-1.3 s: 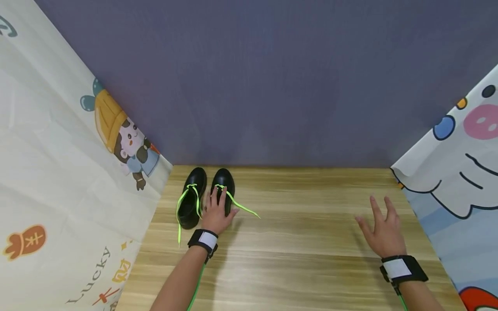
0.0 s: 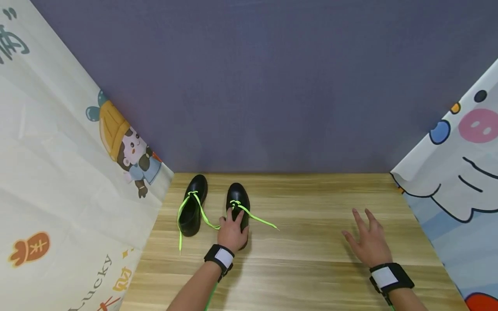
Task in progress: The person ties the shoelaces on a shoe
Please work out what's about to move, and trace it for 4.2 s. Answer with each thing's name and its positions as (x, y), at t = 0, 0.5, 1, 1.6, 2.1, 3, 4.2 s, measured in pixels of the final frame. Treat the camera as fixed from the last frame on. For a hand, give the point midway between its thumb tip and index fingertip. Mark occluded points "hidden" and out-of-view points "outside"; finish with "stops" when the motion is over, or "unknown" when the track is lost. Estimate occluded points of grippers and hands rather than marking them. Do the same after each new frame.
black leather shoe: (238, 213) (264, 230) (287, 250) (291, 259) stops
neon green shoelace: (237, 205) (262, 220) (286, 240) (290, 244) stops
left hand: (247, 220) (273, 240) (299, 263) (289, 250) (288, 254) (270, 253) (249, 234)
right hand: (352, 222) (331, 223) (306, 231) (297, 240) (300, 248) (316, 255) (330, 237)

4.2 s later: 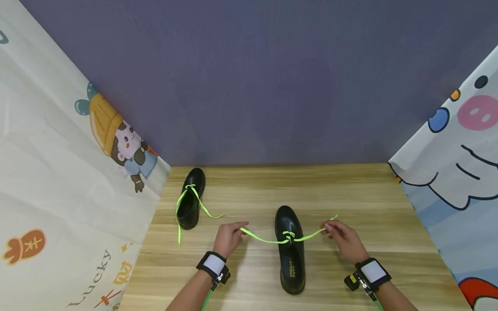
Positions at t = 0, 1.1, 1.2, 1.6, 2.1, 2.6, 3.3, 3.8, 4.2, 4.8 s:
left hand: (247, 227) (286, 221) (288, 221) (290, 221) (287, 225) (289, 226) (290, 229) (280, 227) (260, 233) (247, 241)
right hand: (328, 228) (300, 220) (298, 222) (291, 228) (290, 226) (288, 229) (290, 237) (303, 230) (333, 227) (355, 232)

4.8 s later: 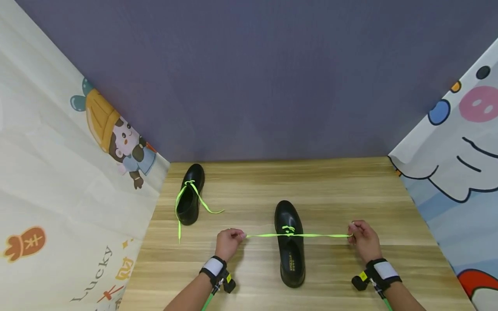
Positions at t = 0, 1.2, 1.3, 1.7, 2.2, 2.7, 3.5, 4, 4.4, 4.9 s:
left hand: (246, 236) (284, 239) (283, 240) (276, 240) (276, 239) (277, 228) (288, 224) (290, 228) stops
right hand: (354, 227) (301, 243) (301, 244) (307, 244) (311, 246) (309, 234) (295, 224) (295, 227) (295, 229) (296, 225)

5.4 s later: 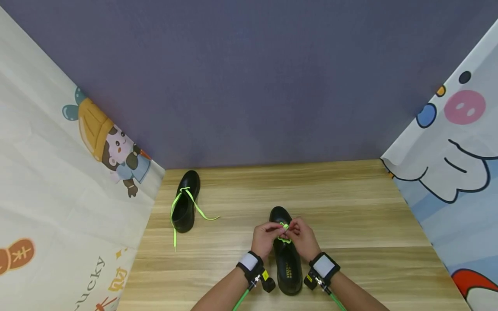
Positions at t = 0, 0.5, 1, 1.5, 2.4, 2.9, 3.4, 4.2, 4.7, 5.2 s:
left hand: (288, 229) (287, 228) (287, 230) (287, 230) (286, 230) (287, 230) (287, 230) (289, 232) (284, 233) (278, 239)
right hand: (290, 231) (287, 231) (287, 233) (287, 235) (288, 235) (289, 235) (290, 236) (293, 237) (295, 238) (298, 243)

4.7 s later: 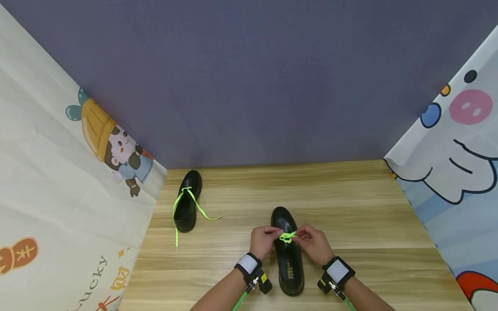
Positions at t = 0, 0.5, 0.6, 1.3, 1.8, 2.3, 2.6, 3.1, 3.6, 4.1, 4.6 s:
left hand: (285, 233) (279, 240) (279, 240) (277, 243) (273, 245) (272, 244) (274, 242) (278, 239) (277, 242) (285, 236) (317, 262)
right hand: (297, 239) (300, 244) (300, 244) (303, 247) (308, 249) (309, 250) (306, 250) (296, 247) (306, 244) (304, 232) (306, 227)

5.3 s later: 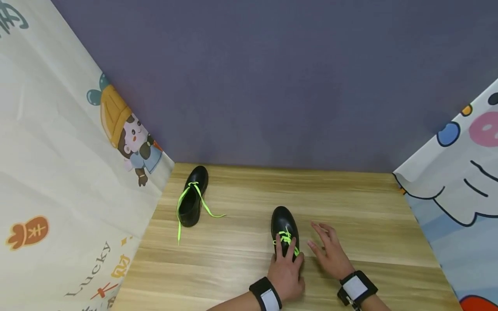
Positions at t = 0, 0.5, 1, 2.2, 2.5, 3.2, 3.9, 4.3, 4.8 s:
black leather shoe: (286, 242) (267, 217) (252, 203) (240, 192) stops
black leather shoe: (192, 196) (192, 196) (192, 196) (192, 196) (192, 196) (193, 193) (194, 206) (199, 219) (208, 239)
neon green shoelace: (286, 237) (266, 213) (250, 197) (238, 184) stops
left hand: (306, 269) (282, 241) (263, 223) (247, 197) (223, 191) (196, 196) (199, 205) (205, 212) (218, 234)
right hand: (314, 235) (316, 235) (322, 235) (320, 243) (317, 242) (318, 244) (317, 245) (315, 243) (312, 243)

